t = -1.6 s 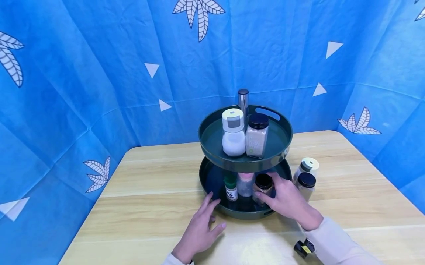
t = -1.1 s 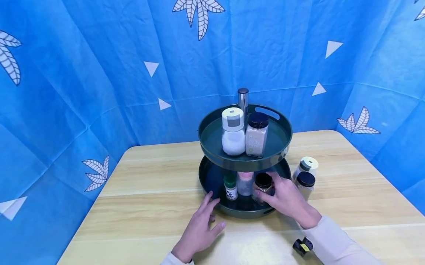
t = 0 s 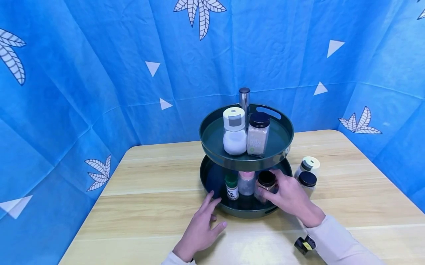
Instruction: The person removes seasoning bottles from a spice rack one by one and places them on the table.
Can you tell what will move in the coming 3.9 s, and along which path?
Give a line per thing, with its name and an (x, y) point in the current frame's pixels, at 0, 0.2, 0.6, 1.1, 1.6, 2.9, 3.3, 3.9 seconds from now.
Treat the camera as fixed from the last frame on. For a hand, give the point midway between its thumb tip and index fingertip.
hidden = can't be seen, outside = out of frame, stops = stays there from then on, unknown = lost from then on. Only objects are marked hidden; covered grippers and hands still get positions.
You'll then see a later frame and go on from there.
black-lidded square jar of brown spice: (265, 187) (266, 186) (267, 186) (271, 184) (273, 183) (280, 178) (282, 177) (286, 174)
right hand: (261, 181) (262, 180) (265, 179) (269, 178) (272, 177) (278, 172) (281, 171) (285, 169)

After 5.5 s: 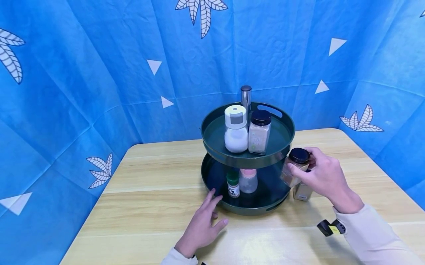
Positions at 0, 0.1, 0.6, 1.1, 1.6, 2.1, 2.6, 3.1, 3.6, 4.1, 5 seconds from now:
black-lidded square jar of brown spice: (295, 167) (296, 166) (299, 164) (302, 163) (306, 162) (312, 161) (318, 161) (325, 162) (330, 162) (333, 163) (336, 167)
right hand: (295, 161) (295, 161) (299, 158) (303, 156) (307, 155) (314, 154) (320, 155) (325, 155) (331, 156) (337, 157) (338, 160)

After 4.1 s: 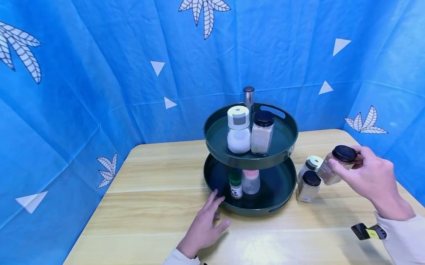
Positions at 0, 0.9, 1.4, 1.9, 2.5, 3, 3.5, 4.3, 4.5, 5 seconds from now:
black-lidded square jar of brown spice: (337, 165) (339, 168) (337, 173) (334, 177) (333, 182) (330, 184) (329, 186) stops
right hand: (340, 158) (341, 161) (338, 168) (336, 171) (333, 176) (330, 178) (329, 179) stops

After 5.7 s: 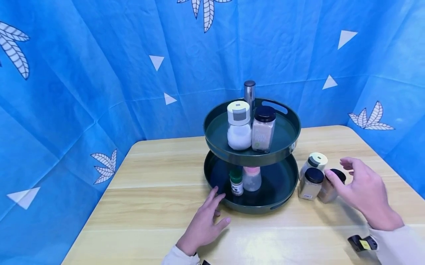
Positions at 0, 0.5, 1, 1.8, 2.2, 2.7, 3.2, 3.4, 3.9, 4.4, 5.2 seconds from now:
right hand: (333, 167) (293, 170) (262, 172) (249, 169) (248, 169) (248, 168) (249, 169) (250, 168) (252, 166) (254, 167) (257, 167)

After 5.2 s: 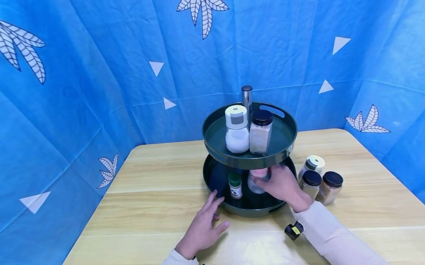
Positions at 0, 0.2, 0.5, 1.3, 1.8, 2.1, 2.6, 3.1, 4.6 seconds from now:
pink-capped clear shaker bottle: (258, 180) (258, 180) (259, 180) (263, 179) (264, 179) (265, 178) (267, 178) (268, 177) (275, 177)
right hand: (256, 169) (256, 170) (257, 171) (261, 172) (262, 171) (264, 171) (266, 171) (267, 168) (276, 171)

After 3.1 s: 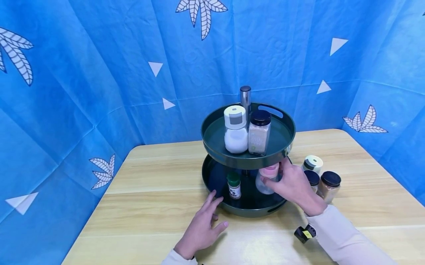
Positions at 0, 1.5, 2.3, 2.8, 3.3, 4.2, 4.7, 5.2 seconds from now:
pink-capped clear shaker bottle: (267, 177) (273, 177) (277, 177) (281, 177) (283, 179) (289, 180) (291, 182) (293, 184)
right hand: (266, 168) (275, 171) (279, 170) (282, 171) (284, 172) (289, 175) (292, 176) (295, 178)

